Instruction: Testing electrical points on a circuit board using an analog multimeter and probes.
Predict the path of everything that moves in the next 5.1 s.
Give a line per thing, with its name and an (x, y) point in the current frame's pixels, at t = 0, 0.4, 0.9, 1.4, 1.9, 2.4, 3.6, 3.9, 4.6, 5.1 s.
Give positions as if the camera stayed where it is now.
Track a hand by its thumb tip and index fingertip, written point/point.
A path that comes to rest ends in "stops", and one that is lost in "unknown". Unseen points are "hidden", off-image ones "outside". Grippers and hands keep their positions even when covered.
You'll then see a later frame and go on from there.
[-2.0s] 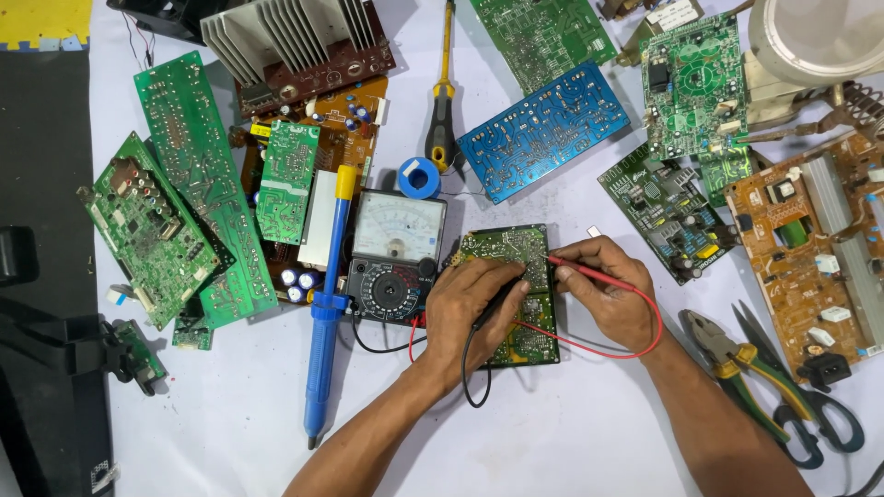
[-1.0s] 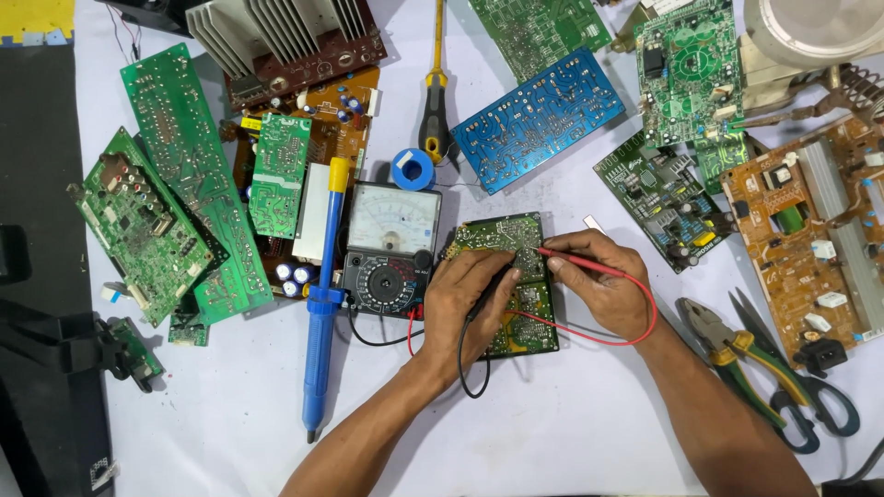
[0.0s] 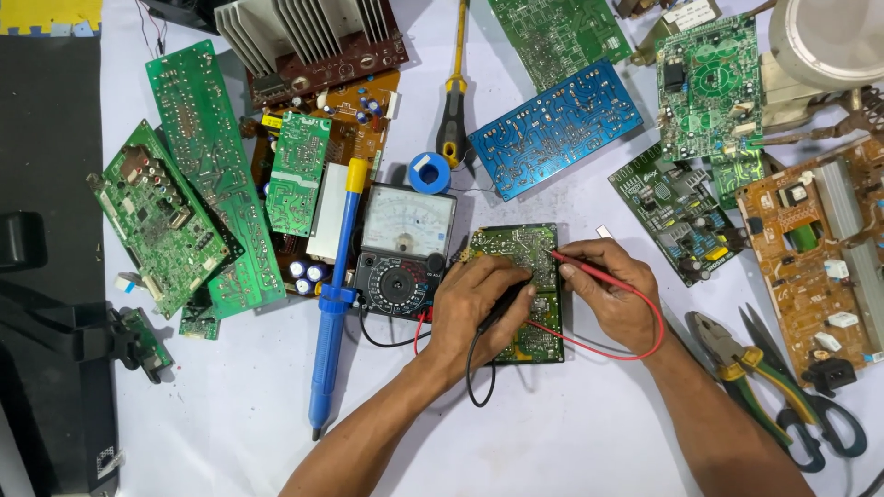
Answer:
right hand: (564, 267)/(563, 251) (566, 272)/(564, 256) (562, 279)/(560, 269) (563, 279)/(562, 272) (565, 275)/(561, 267) (566, 276)/(562, 266) (562, 284)/(559, 272) (565, 278)/(562, 267) (563, 279)/(563, 266) (561, 285)/(559, 273)

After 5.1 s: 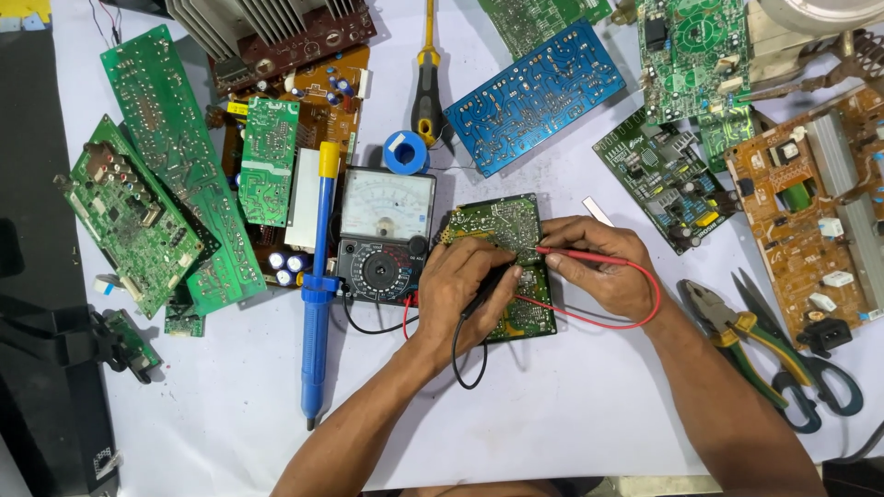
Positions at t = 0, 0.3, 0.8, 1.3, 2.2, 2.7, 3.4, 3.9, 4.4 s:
red multimeter probe: (579, 254) (579, 254) (578, 255) (577, 252) (568, 255) (567, 254) (564, 253) (563, 254) (562, 262)
left hand: (521, 267)/(516, 260) (522, 266)/(515, 259) (521, 267)/(515, 262) (518, 266)/(515, 262) (510, 260)/(507, 256) (509, 259)/(507, 255) (508, 257)/(505, 253) (509, 262)/(506, 252) (537, 318)/(581, 305)
right hand: (551, 259)/(549, 247) (552, 258)/(549, 248) (552, 260)/(548, 250) (550, 256)/(547, 246) (544, 255)/(540, 241) (544, 256)/(538, 238) (541, 255)/(536, 234) (540, 256)/(537, 237) (517, 296)/(518, 290)

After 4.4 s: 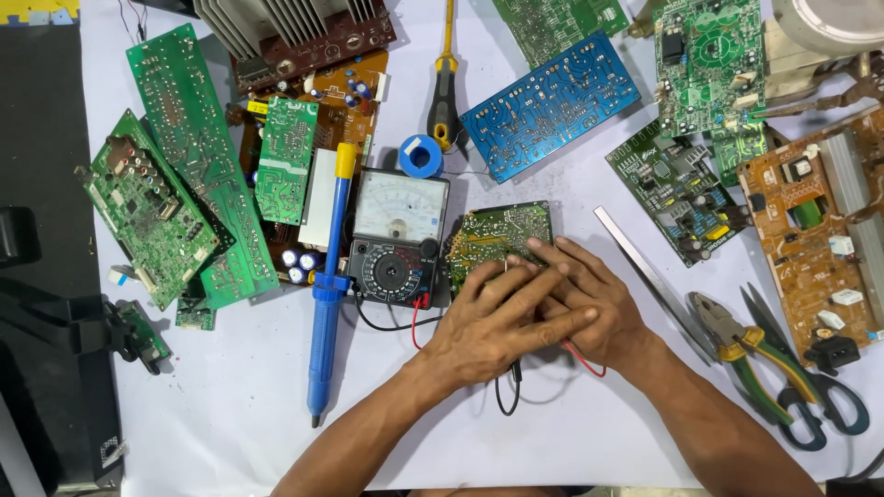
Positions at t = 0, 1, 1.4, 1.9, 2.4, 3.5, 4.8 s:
red multimeter probe: (569, 270) (567, 286) (559, 290) (553, 278) (565, 260) (563, 278) (576, 259)
black multimeter probe: (484, 291) (471, 287) (475, 286) (480, 282) (481, 290) (479, 286) (474, 273)
left hand: (544, 325)/(589, 313) (500, 269)/(500, 252) (510, 268)/(512, 253) (512, 265)/(512, 248) (509, 270)/(513, 254) (512, 270)/(512, 252) (501, 256)/(500, 237)
right hand: (524, 302)/(525, 296) (533, 274)/(528, 259) (532, 274)/(528, 263) (536, 268)/(532, 251) (542, 257)/(540, 238) (537, 263)/(533, 244) (552, 257)/(549, 240)

